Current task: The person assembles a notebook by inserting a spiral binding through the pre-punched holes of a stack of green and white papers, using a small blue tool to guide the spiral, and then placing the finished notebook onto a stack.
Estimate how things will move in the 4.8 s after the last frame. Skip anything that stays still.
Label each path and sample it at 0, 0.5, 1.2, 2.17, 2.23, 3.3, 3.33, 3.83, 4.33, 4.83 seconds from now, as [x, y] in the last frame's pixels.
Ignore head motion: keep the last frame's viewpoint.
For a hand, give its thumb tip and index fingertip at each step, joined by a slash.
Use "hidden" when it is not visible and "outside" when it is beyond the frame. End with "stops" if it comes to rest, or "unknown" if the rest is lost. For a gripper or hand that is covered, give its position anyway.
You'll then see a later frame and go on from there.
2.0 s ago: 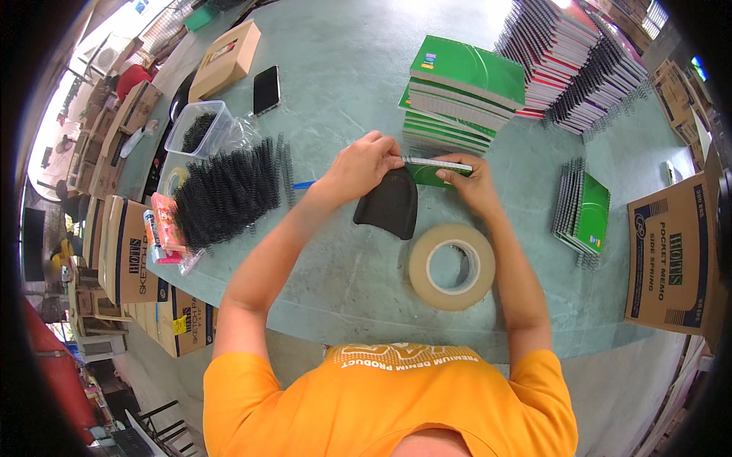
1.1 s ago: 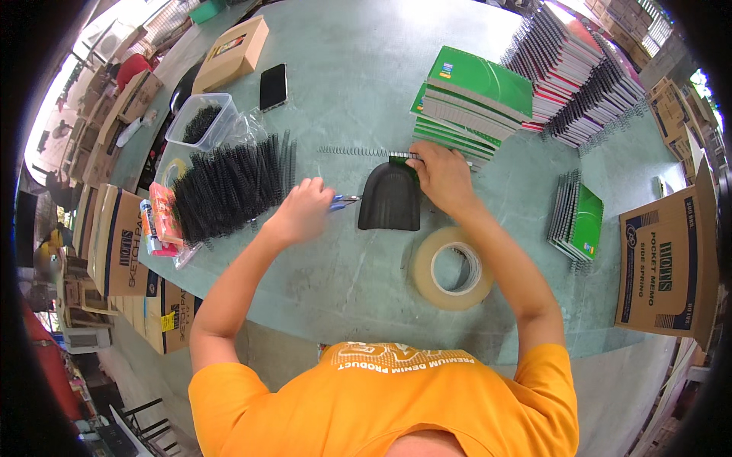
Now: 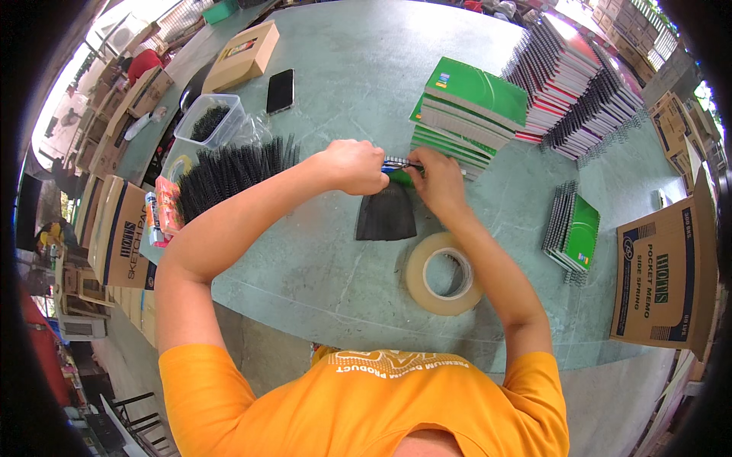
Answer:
green pocket notebook: [416, 174] [418, 180] [412, 179] [431, 189] [432, 189] [437, 188] [438, 188] [418, 185] [437, 191] [430, 190]
blue-handled pliers: [390, 166] [394, 172] [321, 220] [309, 225] stops
black rubber pad: [387, 214] [387, 214] [387, 214] [404, 193] [404, 182] [427, 161] [433, 177] [372, 255] [367, 247] [367, 247]
black spiral coil: [387, 161] hidden hidden [374, 169] [376, 174] [399, 162] [399, 162] [395, 170] [414, 182] [403, 182]
left hand: [374, 179]/[360, 173] [366, 185]/[362, 175] [330, 231]/[307, 221] [391, 169]/[397, 151] [392, 168]/[398, 149] [417, 146]/[421, 128] [421, 159]/[427, 143] [385, 225]/[393, 210] [423, 193]/[423, 176] [422, 193]/[418, 180]
right hand: [405, 173]/[410, 164] [403, 176]/[408, 170] [404, 169]/[404, 163] [437, 192]/[433, 180] [438, 193]/[433, 182] [433, 199]/[427, 185] [433, 198]/[427, 184] [430, 195]/[425, 181] [435, 196]/[433, 181] [439, 191]/[434, 181]

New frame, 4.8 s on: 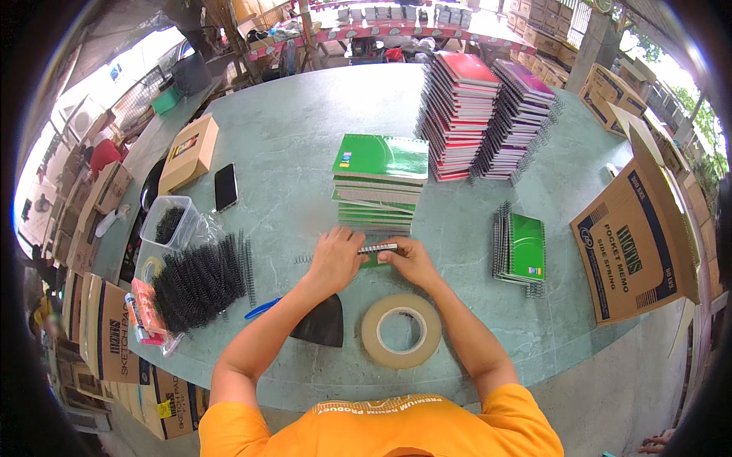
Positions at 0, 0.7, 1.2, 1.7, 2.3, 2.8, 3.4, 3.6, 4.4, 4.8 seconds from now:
green pocket notebook: [368, 255] [370, 252] [372, 250] [386, 256] [478, 239] [525, 239] [529, 244] stops
black spiral coil: [343, 252] [345, 247] [348, 245] [358, 251] [492, 260] [540, 255] hidden hidden hidden hidden
left hand: [363, 259]/[357, 248] [367, 251]/[361, 238] [371, 249]/[367, 238] [384, 252]/[387, 241] [459, 288]/[468, 262] [405, 291]/[408, 273] [374, 306]/[376, 291] [368, 307]/[369, 294] [385, 303]/[387, 288] [386, 295]/[386, 275]
right hand: [379, 252]/[372, 244] [382, 251]/[377, 242] [382, 250]/[377, 248] [380, 253]/[377, 253] [488, 232]/[491, 214] [535, 237]/[544, 224] [381, 177]/[374, 162] [389, 178]/[379, 165] [387, 175]/[384, 159] [389, 161]/[384, 146]

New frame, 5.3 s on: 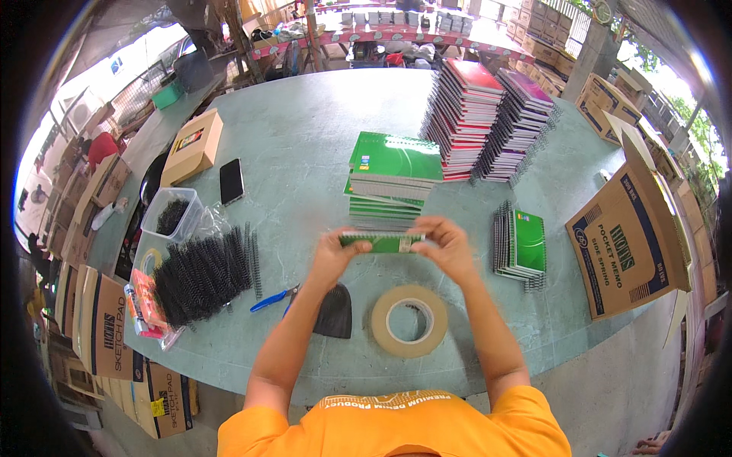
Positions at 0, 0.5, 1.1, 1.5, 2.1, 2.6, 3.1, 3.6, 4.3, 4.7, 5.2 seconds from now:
green pocket notebook: [382, 241] [385, 260] [385, 252] [380, 257] [385, 252] [377, 249] [376, 247] [369, 246] [363, 247] [371, 244] [375, 240]
roll of packing tape: [408, 321] [408, 321] [408, 321] [408, 321] [375, 258] [368, 263] stops
black spiral coil: hidden hidden hidden hidden [252, 267] [259, 246] [275, 233] [278, 241] [313, 246] [314, 249] [301, 247]
black spiral coil: hidden hidden hidden hidden hidden [252, 239] [304, 260] stops
left hand: [368, 247]/[364, 238] [379, 268]/[377, 251] [378, 264]/[374, 256] [346, 269]/[343, 253] [374, 292]/[376, 267] [266, 253]/[256, 254] [287, 245]/[281, 236] [305, 239]/[311, 233] [337, 247]/[329, 239] [346, 240]/[338, 235] [291, 332]/[284, 298]
right hand: [408, 248]/[410, 223] [396, 258]/[398, 243] [391, 262]/[394, 249] [381, 257]/[376, 239] [394, 247]/[395, 232] [387, 249]/[379, 239] [374, 244]/[367, 236] [374, 242]/[359, 233] [362, 248]/[351, 239] [361, 233]/[359, 225] [365, 229]/[365, 221]

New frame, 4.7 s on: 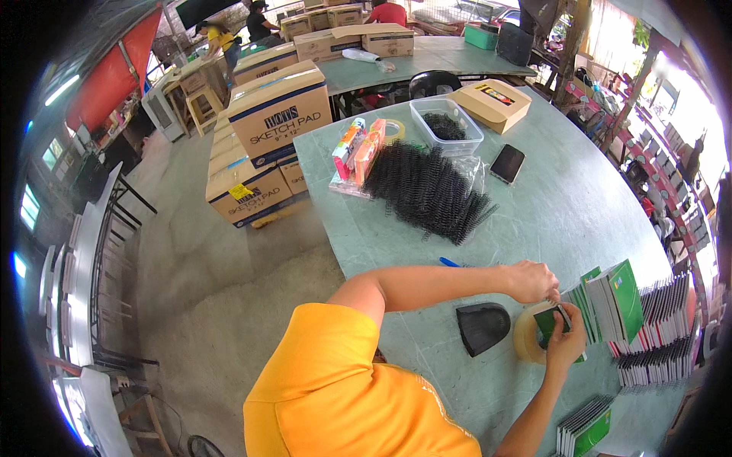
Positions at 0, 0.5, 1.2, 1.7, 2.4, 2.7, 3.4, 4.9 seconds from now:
blue-handled pliers: [451, 263] [451, 263] [451, 263] [451, 263] [451, 263] [451, 263] [451, 263] [554, 311]
black rubber pad: [482, 327] [482, 327] [529, 308] [533, 315] [486, 345] stops
black spiral coil: [547, 291] [536, 278] [537, 267] [537, 259] [539, 289] [530, 280] [549, 294] hidden
left hand: [549, 305]/[546, 295] [434, 301]/[459, 277] [525, 300]/[542, 278] [532, 303]/[555, 297] [542, 311]/[553, 298] [548, 310]/[550, 299] [546, 318]/[557, 304] [523, 296]/[528, 282]
right hand: [561, 314]/[563, 307] [562, 314]/[566, 309] [566, 339]/[575, 331] [549, 336]/[555, 326] [554, 318]/[560, 307] [557, 321]/[563, 315] [560, 321]/[564, 316] [541, 312]/[550, 311]

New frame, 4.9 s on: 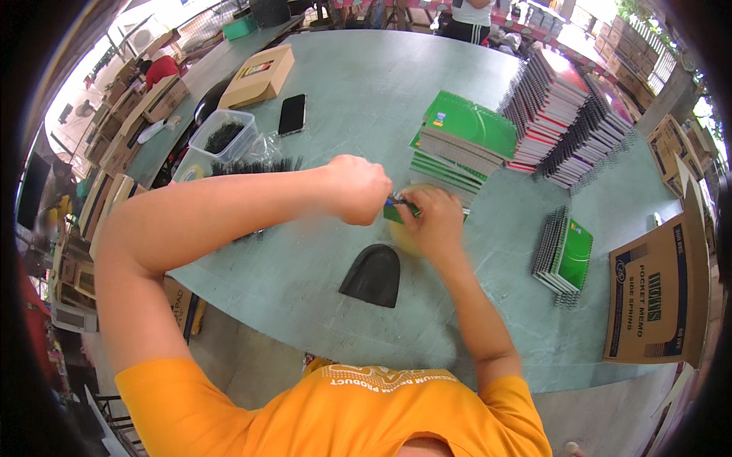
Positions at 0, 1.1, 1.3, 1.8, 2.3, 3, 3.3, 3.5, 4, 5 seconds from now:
green pocket notebook: [414, 211] [432, 215] [434, 217] [424, 227] [433, 229] [424, 225] [438, 225] [437, 229] [439, 227] [432, 222]
blue-handled pliers: [392, 202] [320, 240] stops
black rubber pad: [373, 276] [392, 225] [388, 190] [391, 205] [419, 228] [392, 289] stops
black spiral coil: hidden [363, 185] [366, 186] [376, 190] [385, 195] [395, 216] [406, 210] [407, 209] [410, 209] [404, 207]
left hand: [358, 214]/[355, 198] [379, 215]/[385, 195] [386, 206]/[393, 187] [392, 210]/[404, 195] [405, 221]/[419, 205] [415, 228]/[417, 213] [427, 225]/[427, 213] [429, 226]/[431, 214] [435, 222]/[436, 211] [452, 232]/[457, 222]
right hand: [398, 208]/[405, 199] [431, 220]/[431, 207] [433, 222]/[433, 208] [421, 232]/[421, 213] [422, 236]/[418, 215] [428, 228]/[425, 210] [439, 233]/[442, 215] [444, 233]/[450, 219] [448, 230]/[449, 221] [452, 235]/[450, 232]

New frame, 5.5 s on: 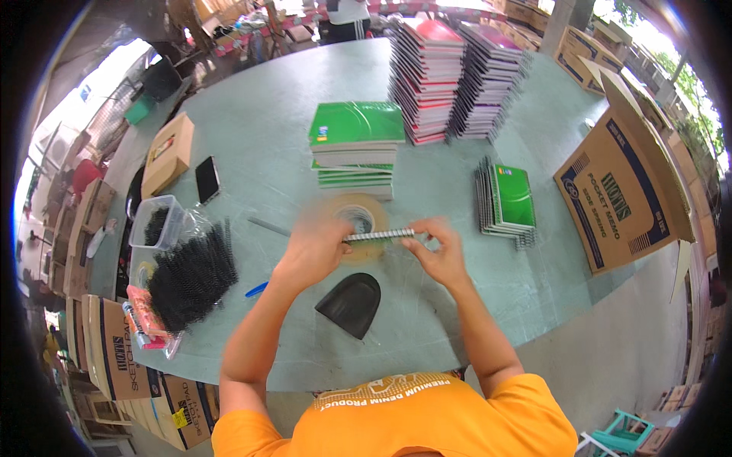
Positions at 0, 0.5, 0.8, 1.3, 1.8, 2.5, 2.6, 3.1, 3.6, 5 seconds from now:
green pocket notebook: [375, 238] [507, 192] stops
unbound green notebook with white pages: [357, 123] [357, 123] [357, 123] [357, 126] [339, 127] [400, 212] [395, 226] [404, 230] [399, 230] [335, 213]
green cover sheet with barcode: hidden hidden hidden hidden [299, 196] [273, 195] [326, 225] [376, 235] [394, 246] [331, 216]
black spiral coil: [372, 236] [485, 189] hidden hidden hidden hidden hidden hidden hidden hidden
black spiral coil: [270, 226] [270, 226] [270, 226] [270, 226] [270, 226] [270, 226] [270, 226] [270, 226] [270, 226] [263, 251]
left hand: [355, 249]/[358, 232] [375, 249]/[379, 228] [375, 269]/[377, 252] [369, 295]/[367, 279] [353, 186]/[355, 177] [278, 234]/[276, 230] [317, 250]/[322, 252] [371, 257]/[376, 259] [361, 266]/[344, 247] [290, 265]/[293, 258]
right hand: [402, 241]/[401, 232] [492, 222]/[498, 200] [484, 206]/[489, 188] [365, 153]/[346, 135] [374, 155]/[358, 130] [408, 224]/[419, 206] [402, 236]/[412, 220] [429, 223]/[411, 227] [407, 239]/[405, 228] [330, 212]/[332, 205]

